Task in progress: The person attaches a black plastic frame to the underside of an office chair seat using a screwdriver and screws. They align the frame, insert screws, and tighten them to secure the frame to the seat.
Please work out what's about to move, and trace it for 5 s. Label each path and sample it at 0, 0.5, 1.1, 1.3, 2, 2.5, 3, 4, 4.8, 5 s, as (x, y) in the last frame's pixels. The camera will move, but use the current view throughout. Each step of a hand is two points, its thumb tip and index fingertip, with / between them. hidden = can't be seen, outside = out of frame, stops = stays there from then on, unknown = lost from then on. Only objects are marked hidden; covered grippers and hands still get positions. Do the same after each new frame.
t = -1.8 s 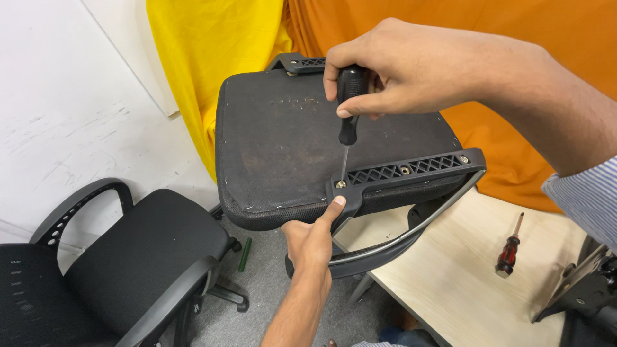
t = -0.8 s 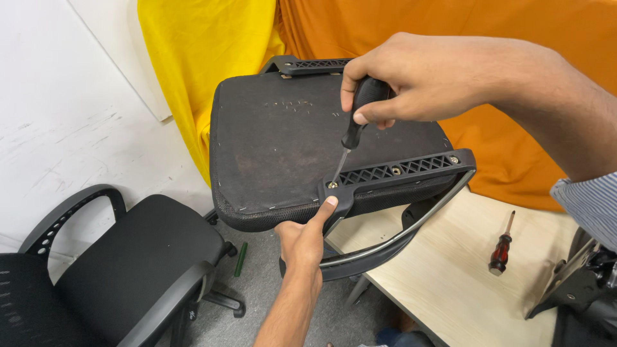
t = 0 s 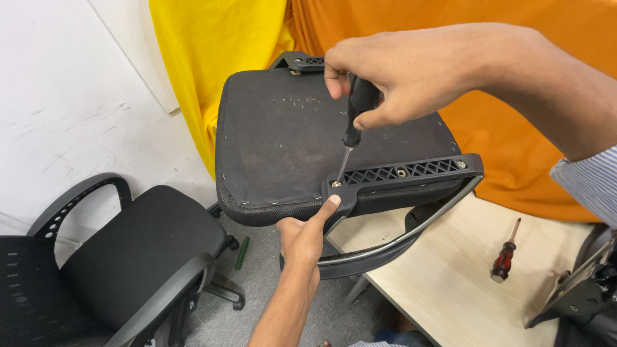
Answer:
black-handled screwdriver: (355, 126) (351, 123) (353, 123) (337, 126) (342, 129) (352, 135) (363, 134) (349, 135) (360, 128) (349, 128)
black plastic armrest frame: (391, 174) (394, 176) (386, 177) (384, 175) (381, 176) (382, 179) (393, 177) (371, 181) stops
left hand: (337, 200)/(300, 222) (338, 200)/(291, 220) (336, 198)/(299, 220) (336, 196)/(301, 220) (336, 197)/(299, 220) (335, 198)/(308, 222) (336, 201)/(310, 221) (336, 201)/(316, 229) stops
right hand: (343, 130)/(323, 93) (342, 85)/(333, 66) (339, 75)/(351, 65) (345, 83)/(324, 86) (342, 85)/(330, 82) (349, 95)/(352, 85) (366, 56)/(382, 91) (349, 56)/(349, 106) (379, 45)/(371, 82) (360, 64)/(342, 83)

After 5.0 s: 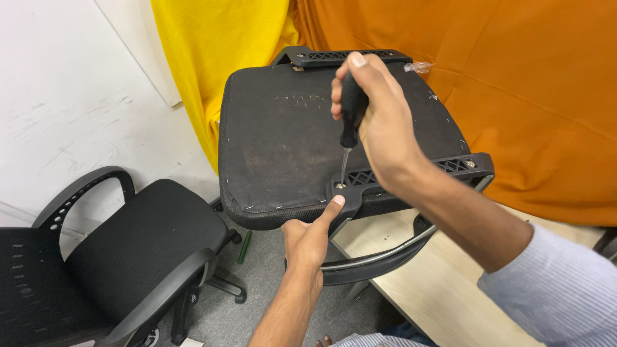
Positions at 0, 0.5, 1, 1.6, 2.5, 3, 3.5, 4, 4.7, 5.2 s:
black-handled screwdriver: (350, 128) (355, 131) (355, 136) (362, 132) (329, 135) (347, 127) (341, 135) (351, 132) (367, 138) (365, 128)
black plastic armrest frame: (372, 179) (398, 175) (394, 177) (397, 176) (388, 178) (397, 175) (382, 180) (388, 179) (399, 178) (405, 174)
left hand: (340, 201)/(322, 227) (340, 200)/(317, 228) (339, 199)/(321, 227) (339, 201)/(310, 225) (339, 202)/(314, 225) (339, 202)/(306, 229) (339, 201)/(300, 226) (338, 201)/(310, 227) (339, 202)/(317, 231) (339, 201)/(304, 226)
right hand: (362, 60)/(343, 81) (351, 53)/(367, 93) (360, 72)/(369, 111) (372, 64)/(378, 103) (317, 78)/(308, 115) (349, 60)/(328, 75) (322, 90)/(323, 80) (359, 52)/(344, 93) (365, 74)/(374, 105) (357, 60)/(347, 96)

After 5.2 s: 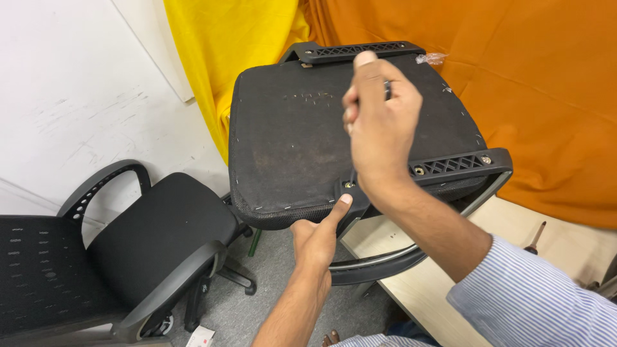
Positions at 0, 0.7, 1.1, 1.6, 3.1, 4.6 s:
black-handled screwdriver: (371, 125) (356, 138) (375, 124) (363, 132) (368, 140) (366, 141)
black plastic armrest frame: (415, 172) (404, 174) (417, 171) (406, 168) (440, 162) (405, 176)
left hand: (346, 199)/(311, 222) (346, 199)/(332, 231) (347, 199)/(323, 226) (346, 196)/(308, 224) (354, 198)/(335, 215) (266, 174)/(269, 190)
right hand: (363, 55)/(353, 93) (360, 70)/(362, 110) (356, 72)/(356, 83) (369, 69)/(374, 113) (372, 74)/(374, 119) (361, 78)/(372, 123)

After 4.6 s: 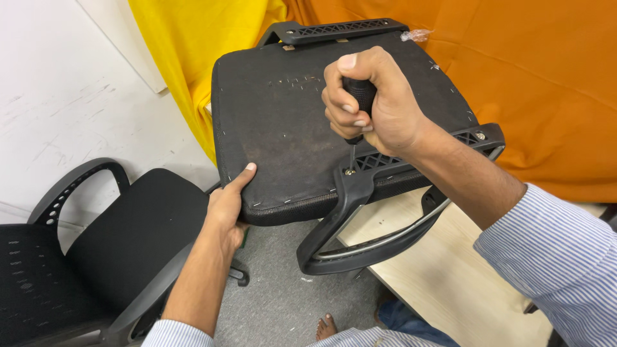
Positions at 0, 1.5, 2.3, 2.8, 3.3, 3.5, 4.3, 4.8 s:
black-handled screwdriver: (355, 128) (383, 116) (370, 107) (475, 124) (463, 215) (457, 217) (457, 217) hidden
black office chair seat: (323, 128) (325, 129) (324, 121) (336, 126) (340, 119) (336, 121) (348, 120) (360, 126)
black plastic armrest frame: (393, 161) (394, 159) (408, 151) (431, 143) (437, 140) (432, 142) (451, 123) (461, 130)
brass screw: (349, 172) (363, 174) (382, 166) (395, 159) stops
left hand: (249, 167)/(254, 182) (258, 177)/(258, 192) (277, 179)/(277, 197) (286, 185)/(282, 195) (353, 169)/(349, 141) (409, 202)/(420, 155) (448, 171)/(447, 147) (310, 105)/(322, 93)
right hand: (348, 59)/(362, 108) (427, 32)/(406, 74) (384, 26)/(384, 74) (460, 149)/(473, 139) (443, 252)/(443, 224) (455, 246)/(463, 226) (468, 210)/(475, 209) (455, 153)/(442, 178)

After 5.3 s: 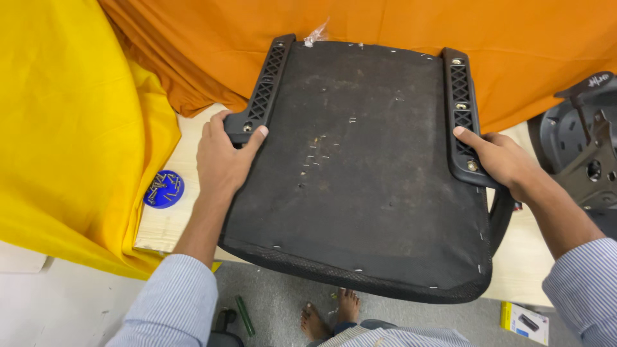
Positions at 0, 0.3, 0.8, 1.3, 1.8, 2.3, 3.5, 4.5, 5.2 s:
black office chair seat: (362, 162) (364, 167) (385, 150) (370, 160) stops
black plastic armrest frame: (463, 116) (454, 96) (463, 110) stops
black plastic armrest frame: (264, 87) (263, 91) (279, 83) (273, 87) (270, 86) (270, 86) (276, 96) stops
brass screw: hidden hidden hidden hidden (193, 180) (307, 120) (323, 137) (285, 143) (281, 144)
left hand: (262, 133)/(226, 115) (266, 135)/(228, 120) (226, 190)/(232, 183) (194, 199)/(194, 194) (190, 181)/(188, 178) (301, 121)/(298, 117) (252, 133)/(256, 152) (266, 154)/(275, 170) (266, 153)/(267, 147)
right hand: (457, 132)/(472, 155) (429, 124)/(444, 104) (272, 142)/(271, 130) (260, 149)/(258, 144) (309, 122)/(312, 117) (315, 120)/(308, 115) (325, 142)/(322, 134) (291, 139)/(286, 135) (284, 133)/(280, 132)

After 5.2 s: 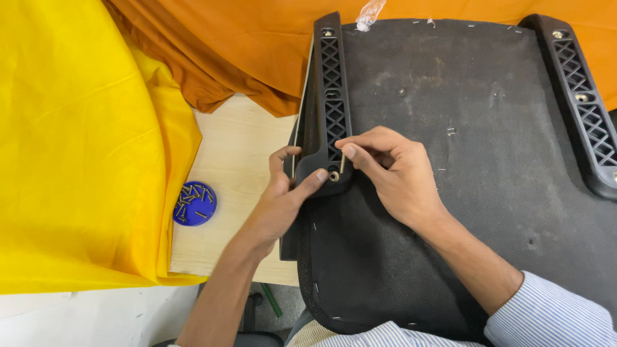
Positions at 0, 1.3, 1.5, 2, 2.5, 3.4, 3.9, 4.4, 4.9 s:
brass screw: (343, 162) (325, 21) (329, 21) (327, 20) (339, 149) (327, 171) (330, 172) stops
left hand: (322, 174)/(310, 157) (308, 170)/(296, 156) (312, 163)/(303, 144) (314, 163)/(310, 133) (315, 165)/(314, 136) (313, 171)/(317, 140) (314, 174)/(314, 157) (323, 196)/(314, 155) (324, 196)/(314, 153)
right hand: (349, 149)/(340, 145) (331, 8)/(332, 17) (334, 9)/(335, 22) (336, 9)/(337, 23) (342, 135)/(335, 135) (334, 172)/(328, 159) (331, 178)/(337, 169) (337, 184)/(330, 168) (337, 185)/(329, 169)

